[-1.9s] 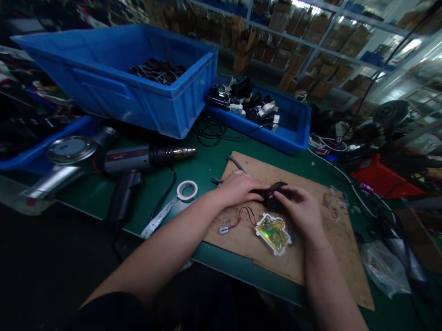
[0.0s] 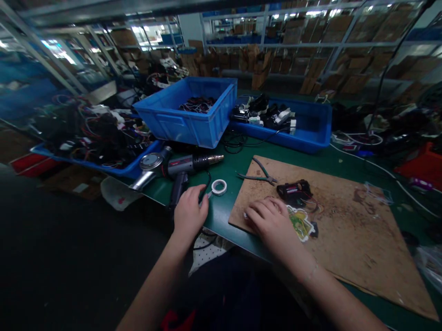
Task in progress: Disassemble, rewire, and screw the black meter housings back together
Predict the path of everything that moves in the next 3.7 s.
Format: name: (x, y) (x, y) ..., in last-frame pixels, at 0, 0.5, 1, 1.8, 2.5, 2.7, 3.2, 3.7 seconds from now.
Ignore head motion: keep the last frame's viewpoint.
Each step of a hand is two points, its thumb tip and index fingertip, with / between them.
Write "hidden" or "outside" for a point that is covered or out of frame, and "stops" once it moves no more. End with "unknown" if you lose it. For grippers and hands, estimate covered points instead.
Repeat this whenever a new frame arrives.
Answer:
white label roll with trailing strip: (219, 187) (222, 190) (249, 217) (253, 214) (255, 222) (254, 224) (248, 222) (250, 233)
small white sticker: (264, 217) (277, 219) (274, 224) (265, 224) (267, 223) (265, 225) (261, 228) (266, 235)
left hand: (206, 195)/(207, 187) (220, 187)/(216, 188) (246, 221)/(249, 209) (248, 223)/(254, 209) (244, 229)/(253, 217) (241, 230)/(253, 220) (243, 236)/(257, 226) (243, 235)/(256, 229)
right hand: (252, 216)/(247, 213) (281, 224)/(273, 213) (270, 232)/(269, 217) (263, 234)/(264, 216) (267, 232)/(269, 209) (266, 235)/(267, 208) (265, 235)/(264, 203) (269, 243)/(265, 227)

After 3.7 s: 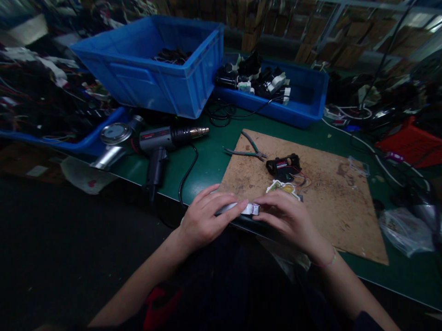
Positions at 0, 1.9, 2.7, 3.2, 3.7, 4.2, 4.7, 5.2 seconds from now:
white label roll with trailing strip: (238, 209) (197, 152) (200, 161) stops
small white sticker: (255, 210) (272, 183) (320, 153) (331, 159) (318, 159) (293, 166) (291, 166) (289, 166)
left hand: (231, 211)/(245, 204) (191, 181)/(182, 150) (288, 159)/(288, 152) (287, 166)/(297, 160) (294, 176)/(285, 174) (281, 173)/(275, 175) stops
right hand: (257, 217)/(254, 203) (274, 189)/(270, 179) (325, 156)/(318, 152) (335, 161)/(327, 165) (323, 161)/(318, 159) (302, 167)/(295, 165) (298, 166)/(292, 164) (297, 166)/(292, 165)

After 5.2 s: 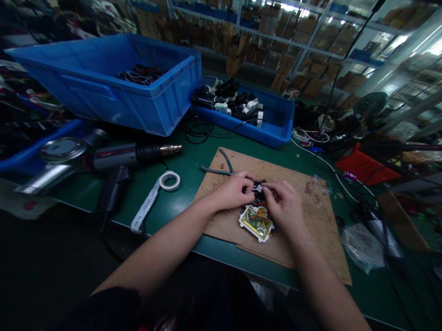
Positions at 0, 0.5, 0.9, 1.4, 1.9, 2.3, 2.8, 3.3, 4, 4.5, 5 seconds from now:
clear plastic display cover: (322, 184) (322, 184) (322, 184) (322, 184) (322, 184) (322, 184) (322, 184) (324, 186) (347, 186) (333, 183) (256, 249)
left hand: (252, 195)/(246, 198) (252, 195)/(246, 198) (252, 195)/(246, 198) (253, 195)/(248, 199) (257, 196)/(249, 200) (248, 164)/(253, 175) (258, 184)/(256, 186) (253, 179)/(252, 182) (251, 175)/(248, 181) (269, 192)/(269, 176) (270, 250)/(263, 256)
right hand: (266, 189)/(262, 188) (264, 189)/(260, 187) (261, 188)/(269, 182) (261, 187)/(264, 179) (266, 186)/(266, 181) (261, 240)/(275, 209) (303, 221)/(297, 214) (334, 191)/(335, 191) (362, 176)/(360, 178) (366, 186)/(353, 188) (288, 251)/(273, 231)

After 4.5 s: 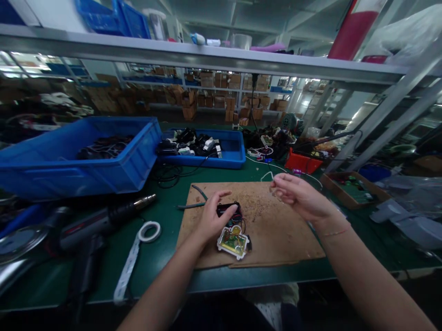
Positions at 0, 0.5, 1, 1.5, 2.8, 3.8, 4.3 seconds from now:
clear plastic display cover: (270, 183) (238, 256) (280, 186) hidden (228, 290) (228, 241) (227, 239)
left hand: (234, 205)/(231, 193) (240, 247)/(240, 256) (216, 247)/(218, 253) (209, 248)/(213, 256) (218, 275)/(225, 275) (221, 250)/(219, 247) (214, 234)/(213, 235)
right hand: (276, 180)/(275, 183) (254, 243)/(245, 234) (283, 187)/(284, 188) unknown

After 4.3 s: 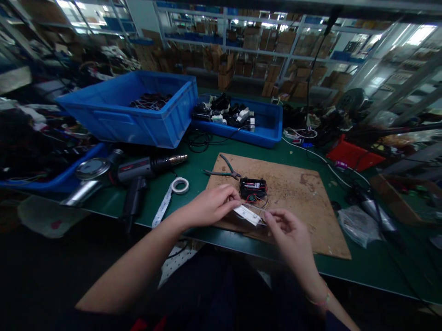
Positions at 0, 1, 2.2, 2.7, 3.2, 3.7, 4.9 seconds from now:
white-framed display circuit board: (248, 215) (244, 201) (246, 227) (250, 230) (257, 223) stops
clear plastic display cover: (249, 211) (244, 204) (247, 222) (250, 229) (257, 223) stops
left hand: (239, 203)/(237, 203) (236, 196)/(235, 201) (229, 223)/(231, 223) (236, 236)/(234, 232) (249, 209)/(245, 205) (251, 187)/(252, 187) (245, 179)/(247, 179)
right hand: (265, 216)/(265, 217) (266, 211)/(266, 211) (259, 208)/(257, 210) (257, 182)/(257, 185) (257, 180)/(256, 180) (260, 187)/(259, 186) (263, 179)/(262, 178)

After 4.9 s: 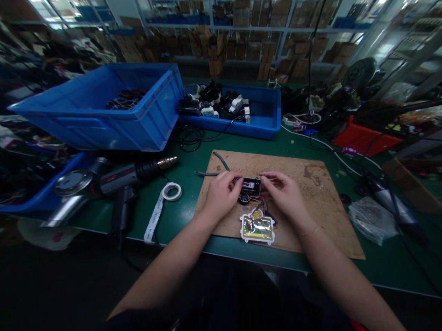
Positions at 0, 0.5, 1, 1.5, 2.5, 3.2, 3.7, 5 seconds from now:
left hand: (241, 180)/(243, 180) (241, 181)/(242, 181) (244, 180)/(243, 178) (243, 178)/(241, 174) (233, 189)/(237, 177) (234, 192)/(238, 177) (235, 192)/(239, 177) (240, 200)/(239, 177)
right hand: (261, 179)/(260, 176) (260, 181)/(259, 178) (258, 181)/(258, 178) (259, 181)/(258, 179) (260, 181)/(257, 178) (258, 198)/(257, 177) (260, 196)/(258, 178) (249, 205)/(253, 181)

